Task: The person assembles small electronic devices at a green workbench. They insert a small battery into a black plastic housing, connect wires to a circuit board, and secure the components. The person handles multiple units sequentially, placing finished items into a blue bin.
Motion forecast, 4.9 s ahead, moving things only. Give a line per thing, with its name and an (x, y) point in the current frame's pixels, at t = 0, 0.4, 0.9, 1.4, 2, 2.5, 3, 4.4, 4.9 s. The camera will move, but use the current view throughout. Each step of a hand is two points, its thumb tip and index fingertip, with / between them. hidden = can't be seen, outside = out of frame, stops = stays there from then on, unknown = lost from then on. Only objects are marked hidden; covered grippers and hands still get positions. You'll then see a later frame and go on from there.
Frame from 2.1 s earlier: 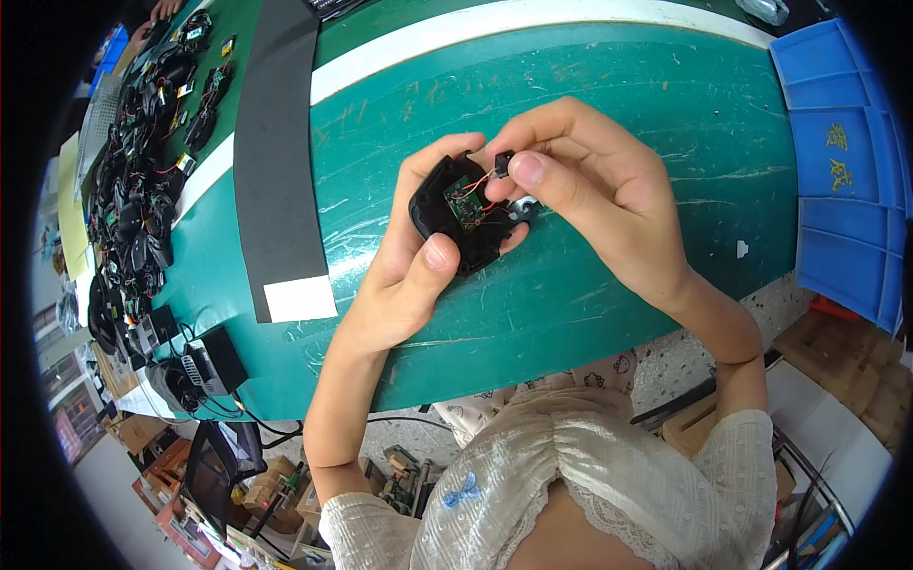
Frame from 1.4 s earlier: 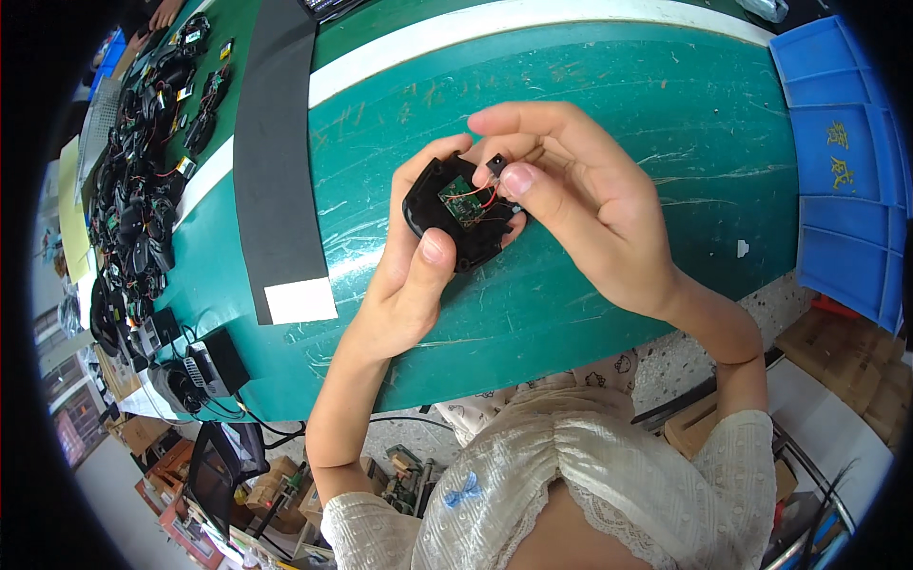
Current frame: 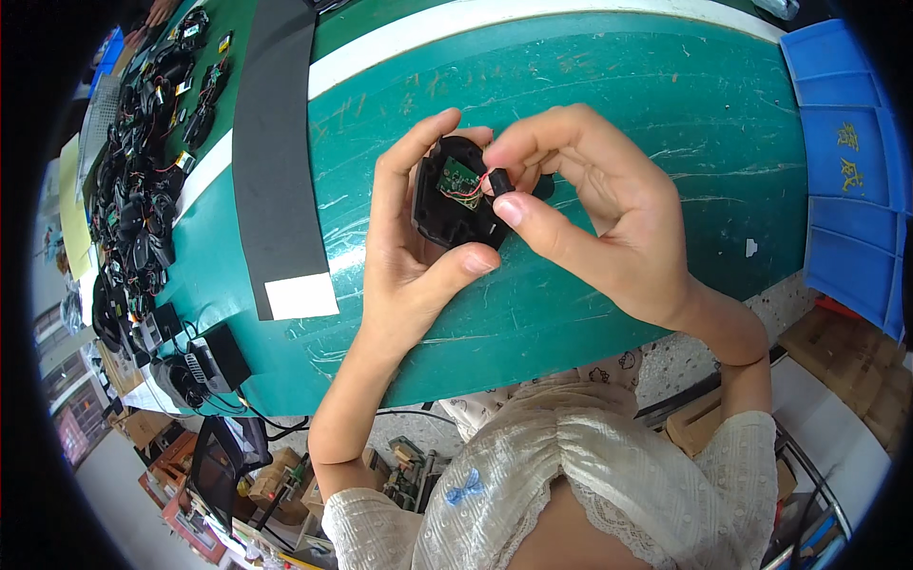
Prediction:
left hand: (515, 265)/(438, 113) (527, 264)/(447, 110) (516, 254)/(431, 110) (528, 279)/(447, 119) (524, 264)/(440, 121) (523, 263)/(444, 118) (515, 257)/(440, 117) (528, 264)/(457, 121) (527, 271)/(451, 139)
right hand: (513, 210)/(490, 152) (525, 181)/(506, 140) (523, 200)/(493, 189) (529, 190)/(536, 170) (522, 190)/(484, 159) (530, 182)/(492, 155) (528, 195)/(496, 168) (520, 188)/(472, 174) (511, 202)/(481, 149)

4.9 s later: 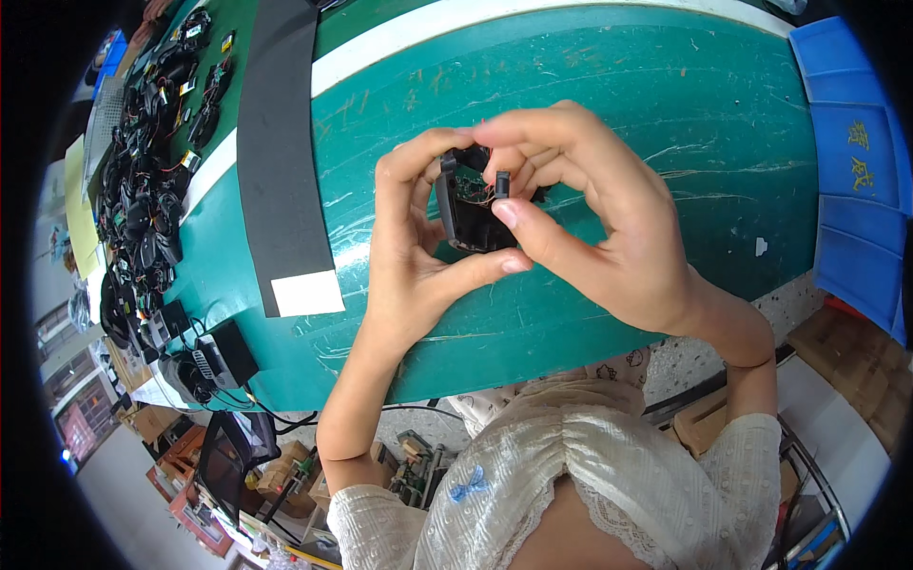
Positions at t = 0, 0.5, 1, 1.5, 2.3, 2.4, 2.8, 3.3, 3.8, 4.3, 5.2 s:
black plastic housing with circuit board and wires: (472, 199) (454, 190) (464, 179) (480, 185) (516, 141) (491, 154) (480, 143) (468, 134) (481, 97) (506, 110) (493, 141)
left hand: (531, 270)/(453, 137) (523, 271)/(431, 119) (514, 249)/(432, 114) (522, 251)/(448, 123) (534, 217)/(445, 113) (537, 217)/(450, 105) (519, 192)/(439, 99) (513, 191)/(428, 92) (507, 165)/(413, 77) (523, 188)/(451, 79) (520, 201)/(461, 91)
right hand: (513, 201)/(481, 148) (519, 218)/(493, 184) (520, 234)/(502, 201) (535, 217)/(521, 161) (607, 135)/(585, 107) (636, 94)/(608, 66) outside outside (563, 103)/(537, 66) (569, 127)/(557, 100) (547, 162)/(530, 121)

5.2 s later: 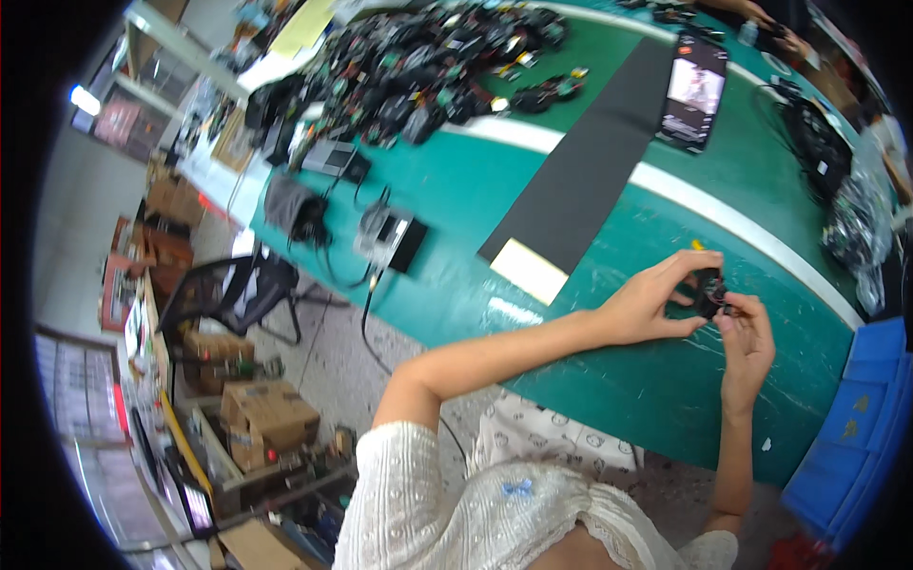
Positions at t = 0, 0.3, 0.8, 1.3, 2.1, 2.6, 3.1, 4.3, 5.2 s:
black plastic housing with circuit board and wires: (709, 292) (717, 293) (718, 291) (717, 290) (702, 282) (706, 278) (706, 271) (706, 295) (700, 288)
left hand: (696, 328)/(720, 261) (702, 329)/(723, 267) (707, 327)/(721, 266) (703, 325)/(722, 260) (690, 319)/(704, 250) (695, 319)/(712, 246) (698, 306)/(708, 233) (690, 333)/(710, 263) (690, 328)/(707, 255)
right hand: (721, 319)/(728, 296) (741, 315)/(742, 292) (742, 314)/(747, 293) (730, 323)/(733, 303) (695, 89)/(703, 94) (701, 91)/(709, 98) (723, 310)/(736, 280) (712, 330)/(729, 311) (700, 327)/(714, 309)

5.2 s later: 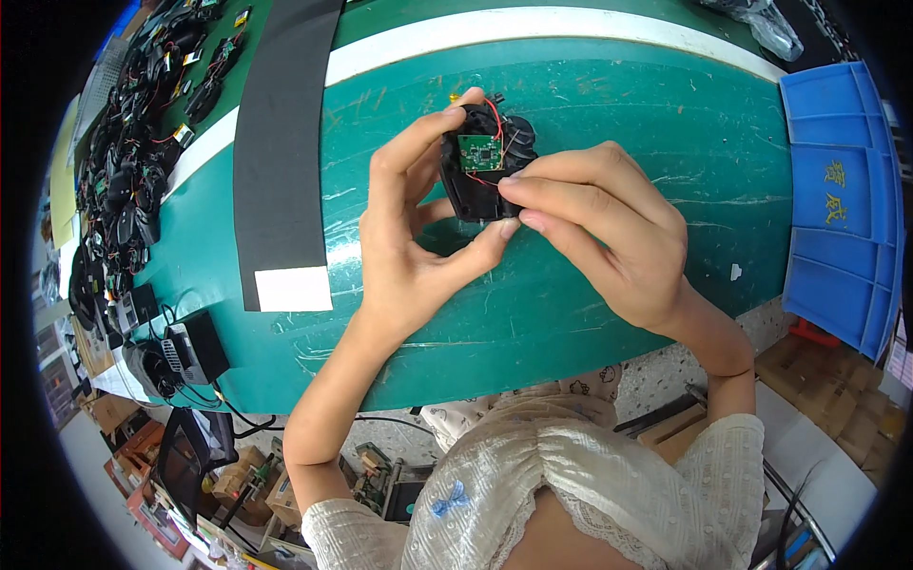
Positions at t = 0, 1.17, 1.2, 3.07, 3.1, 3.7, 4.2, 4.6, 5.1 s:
black plastic housing with circuit board and wires: (482, 165) (489, 171) (489, 171) (490, 150) (491, 150) (492, 145) (506, 143) (497, 146) (495, 148)
left hand: (514, 224)/(458, 111) (521, 229)/(464, 110) (520, 230)/(464, 110) (491, 196)/(465, 112) (495, 191)/(471, 109) (485, 179)/(476, 103) (490, 178)/(477, 110) (495, 185)/(469, 107) (487, 181)/(471, 110)
right hand: (526, 220)/(523, 189) (527, 224)/(530, 195) (527, 224)/(530, 195) (500, 209)/(499, 189) (502, 206)/(501, 187) (501, 196)/(509, 180) (518, 193)/(516, 172) (511, 197)/(510, 181) (508, 196)/(513, 184)

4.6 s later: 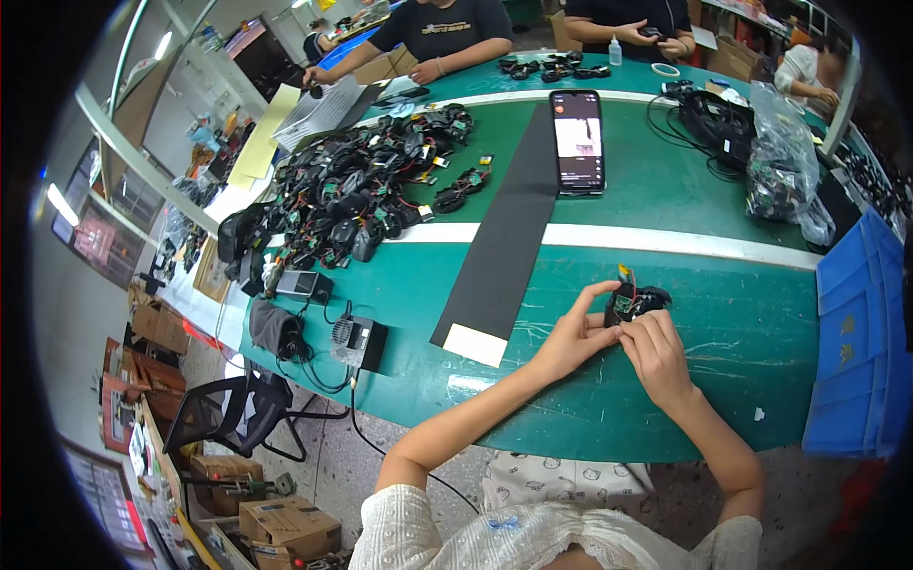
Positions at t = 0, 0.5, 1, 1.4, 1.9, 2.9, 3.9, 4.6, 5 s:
black plastic housing with circuit board and wires: (625, 308) (624, 309) (608, 294) (625, 317) (635, 332) (627, 341) (634, 341) stops
left hand: (618, 329)/(615, 284) (615, 325)/(615, 287) (596, 309)/(592, 257) (601, 327)/(612, 293) (615, 335)/(615, 320) (609, 335)/(608, 327) (616, 343)/(617, 322) (619, 360)/(618, 333) (618, 364)/(617, 336)
right hand: (624, 338)/(627, 327) (623, 336)/(628, 328) (610, 344)/(613, 306) (621, 335)/(628, 274) (624, 337)/(632, 312) (617, 344)/(627, 312) (616, 350)/(634, 315) (620, 360)/(632, 325) (617, 363)/(627, 329)

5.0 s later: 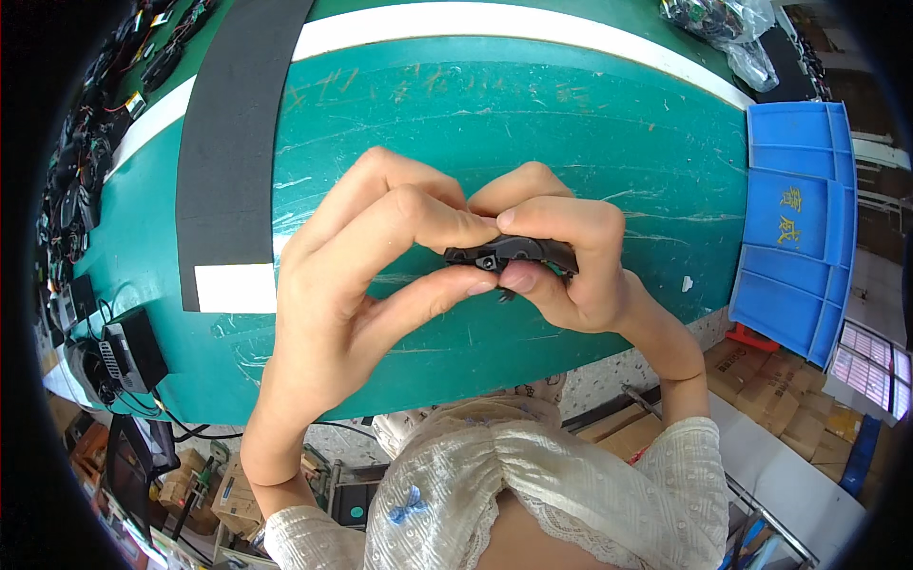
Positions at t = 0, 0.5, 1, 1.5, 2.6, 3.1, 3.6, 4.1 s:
black plastic housing with circuit board and wires: (514, 256) (511, 250) (518, 243) (512, 245) (507, 204) (504, 201) (551, 111) (561, 98)
left hand: (483, 297)/(469, 235) (483, 276)/(476, 227) (492, 285)/(471, 230) (483, 269)/(477, 225) (455, 196)/(465, 182) (381, 130)/(392, 116) outside outside
right hand: (480, 283)/(496, 229) (477, 274)/(496, 223) (493, 268)/(502, 212) (483, 268)/(499, 221) (480, 193)/(485, 174) (487, 176)/(465, 177) (551, 83)/(525, 81) (568, 70)/(541, 67)

